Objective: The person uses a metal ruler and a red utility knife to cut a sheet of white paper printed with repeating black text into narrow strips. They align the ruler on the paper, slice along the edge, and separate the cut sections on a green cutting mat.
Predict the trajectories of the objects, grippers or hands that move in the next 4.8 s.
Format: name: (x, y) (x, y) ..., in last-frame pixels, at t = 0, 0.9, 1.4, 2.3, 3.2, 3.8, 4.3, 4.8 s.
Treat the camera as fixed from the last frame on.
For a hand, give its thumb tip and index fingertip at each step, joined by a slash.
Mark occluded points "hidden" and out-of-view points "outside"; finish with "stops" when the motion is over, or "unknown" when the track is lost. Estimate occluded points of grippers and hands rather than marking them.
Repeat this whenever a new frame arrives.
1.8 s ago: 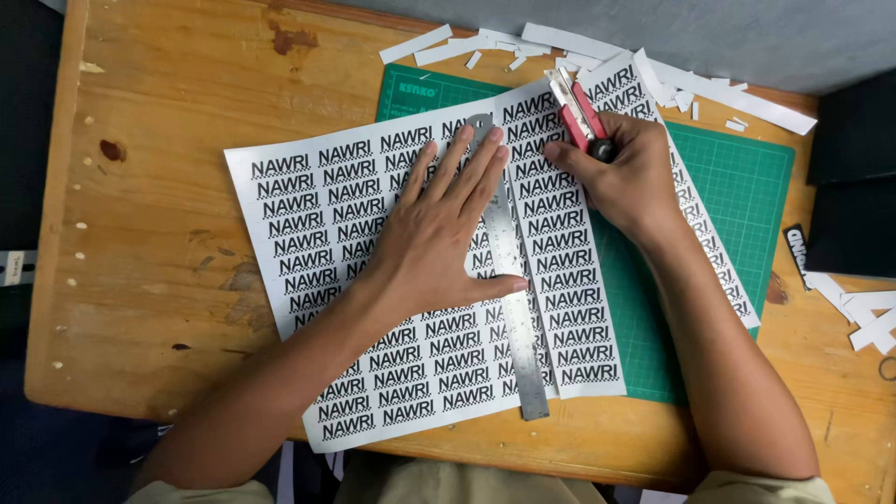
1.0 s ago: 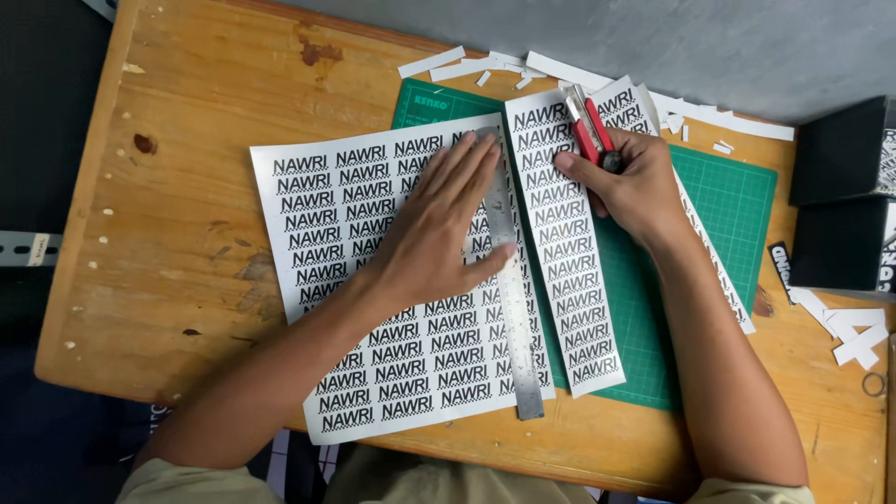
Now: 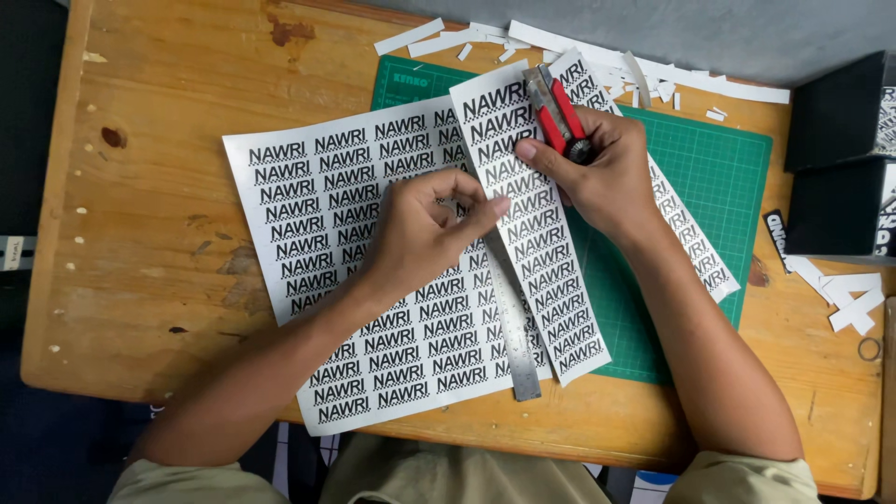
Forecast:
red utility knife: (557, 113) (565, 108) (554, 116) (667, 120) (552, 153) (551, 156) (566, 141) (566, 166)
metal ruler: (501, 272) (501, 272) (501, 272) (501, 272) (496, 254) (497, 256) (514, 249) (522, 249)
large white sheet printed with NAWRI: (389, 263) (389, 263) (389, 263) (389, 263) (390, 261) (393, 261) (418, 259) (427, 258)
paper strip printed with NAWRI: (536, 228) (542, 224) (535, 217) (646, 195) (623, 190) (623, 190) (623, 190) (651, 195)
left hand: (502, 205)/(491, 211) (495, 232)/(496, 233) (490, 210)/(493, 228) (491, 266)/(486, 146) (490, 270)/(476, 150) (473, 288)/(471, 153) (501, 274)/(474, 150) (512, 265)/(473, 162)
right hand: (521, 144)/(555, 165) (528, 140)/(561, 159) (527, 152)/(555, 168) (652, 151)/(679, 150) (549, 166)/(570, 177) (549, 167)/(571, 176) (558, 155)/(562, 169) (537, 189)/(579, 197)

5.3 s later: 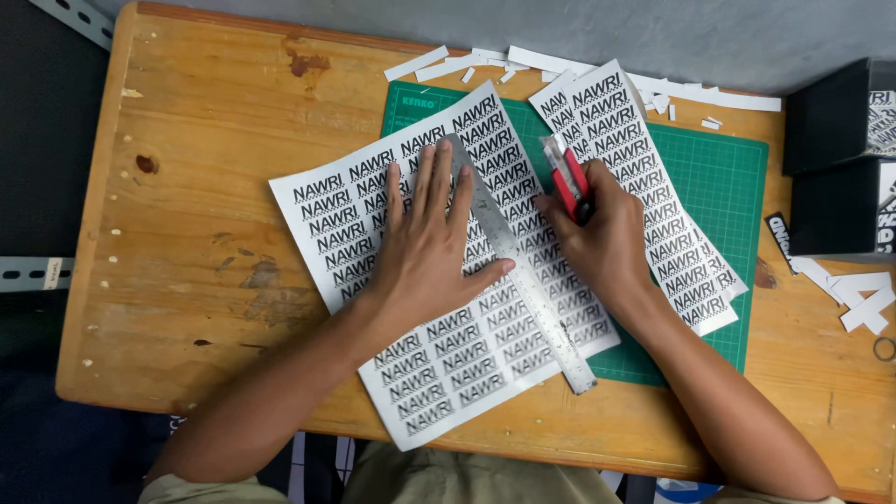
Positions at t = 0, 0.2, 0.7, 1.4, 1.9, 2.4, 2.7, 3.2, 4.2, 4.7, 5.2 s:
metal ruler: (515, 263) (509, 255) (484, 234) (486, 226) (487, 225) (486, 225) (485, 219) (485, 216) (485, 219) (487, 226) (486, 226)
large white sheet printed with NAWRI: (447, 265) (450, 265) (441, 249) stops
left hand: (516, 262)/(468, 164) (517, 259)/(459, 153) (499, 240)/(440, 126) (497, 232)/(447, 120) (497, 229)/(448, 119) (499, 230)/(449, 121) (507, 247)/(448, 123) (508, 246)/(447, 124) (514, 253)/(451, 130) stops

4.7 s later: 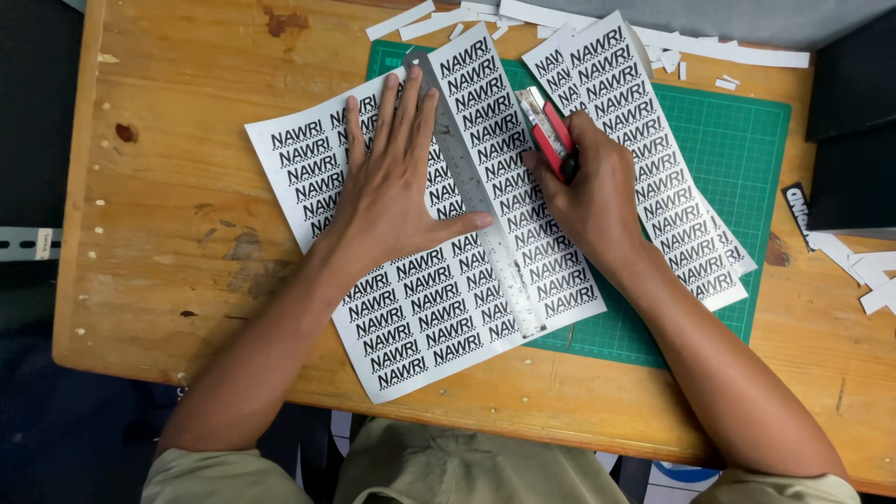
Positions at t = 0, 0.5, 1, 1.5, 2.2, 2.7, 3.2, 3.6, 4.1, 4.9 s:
red utility knife: (549, 133) (549, 134) (548, 132) (546, 132) (504, 208) (471, 87) (448, 76) stops
left hand: (497, 223)/(432, 87) (497, 224)/(432, 85) (497, 222)/(432, 86) (499, 224)/(435, 86) (496, 226)/(443, 101) (493, 216)/(443, 103) (488, 213)/(439, 104) (487, 214)/(439, 103) (486, 215)/(437, 100) (490, 213)/(433, 92)
right hand: (529, 157)/(568, 159) (530, 158)/(565, 159) (527, 158)/(564, 158) (527, 157)/(557, 156) (482, 250)/(521, 219) (479, 121)/(473, 63) (459, 95)/(441, 48) (456, 90)/(444, 52) (446, 95)/(440, 51) (455, 97)/(438, 49)

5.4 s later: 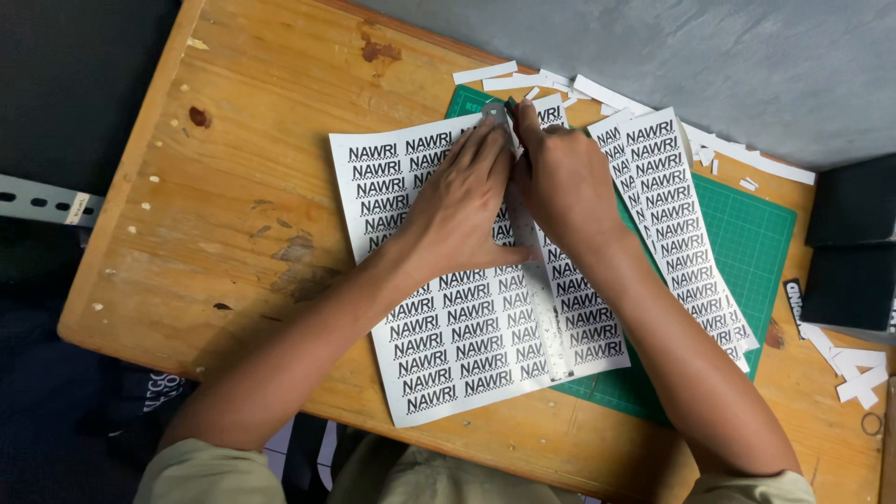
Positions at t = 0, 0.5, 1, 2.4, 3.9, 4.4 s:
red utility knife: (517, 125) (517, 136) (527, 167) (550, 257) (569, 326) (573, 341)
left hand: (536, 261)/(512, 158) (536, 260)/(510, 160) (531, 263)/(511, 163) (543, 277)/(514, 189) (568, 339)/(531, 268) (566, 374)/(539, 274)
right hand: (524, 159)/(523, 103) (529, 177)/(526, 119) (540, 216)/(534, 153) (567, 310)/(558, 252) (586, 382)/(577, 323) (596, 392)/(582, 335)

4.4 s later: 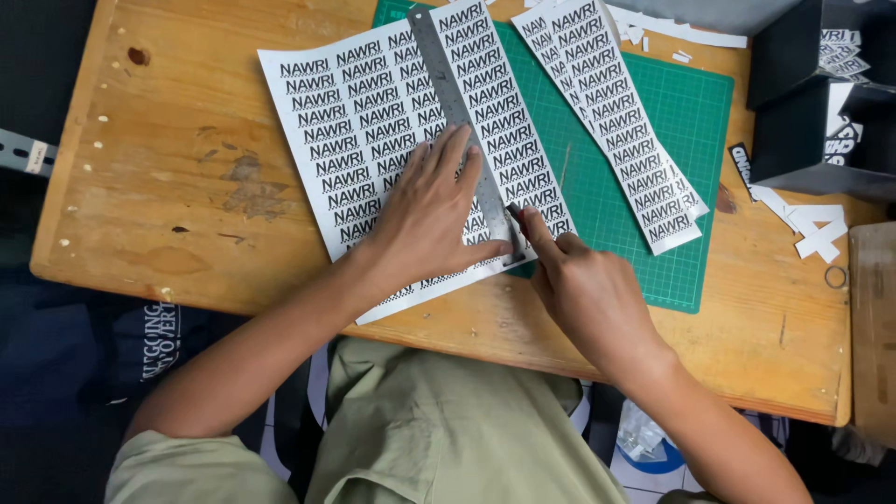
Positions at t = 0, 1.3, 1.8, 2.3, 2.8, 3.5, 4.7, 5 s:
red utility knife: (519, 220) (518, 222) (531, 256) (529, 257) (566, 302) (557, 141) (567, 144) (573, 148)
paper strip printed with NAWRI: hidden hidden hidden hidden (506, 130) (507, 128) (512, 131) (519, 143)
left hand: (514, 251)/(476, 157) (510, 251)/(477, 150) (514, 253)/(477, 149) (514, 257)/(481, 159) (516, 257)/(480, 157) (475, 176)/(466, 117) (473, 162)/(445, 69) (477, 169)/(447, 74)
right hand: (547, 267)/(526, 212) (534, 274)/(526, 214) (554, 304)/(542, 250) (545, 309)/(539, 257) (583, 340)/(568, 275) (532, 166)/(554, 140) (547, 168)/(559, 174) (549, 178)/(562, 180)

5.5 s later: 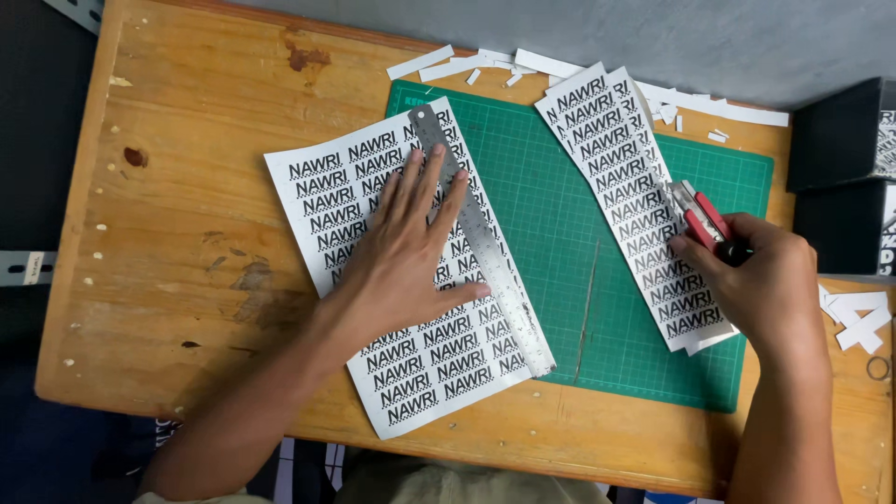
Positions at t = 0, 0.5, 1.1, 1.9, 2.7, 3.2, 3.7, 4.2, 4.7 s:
red utility knife: (704, 221) (632, 249) (612, 258) (606, 251) (600, 255) (601, 255) (598, 258) stops
metal ruler: (483, 239) (525, 237) (535, 236) (516, 254) (495, 249) (497, 248) stops
large white sheet printed with NAWRI: (412, 263) (459, 260) (479, 260) (484, 258) (485, 255) stops
left hand: (493, 292)/(465, 169) (526, 294)/(505, 176) (518, 309)/(500, 184) (527, 283)/(494, 171) (503, 268)/(476, 164) (514, 281)/(476, 166) (525, 280)/(479, 166) stops
right hand: (678, 243)/(703, 245) (610, 270)/(639, 275) (590, 277)/(620, 277) (573, 276)/(609, 281) stops

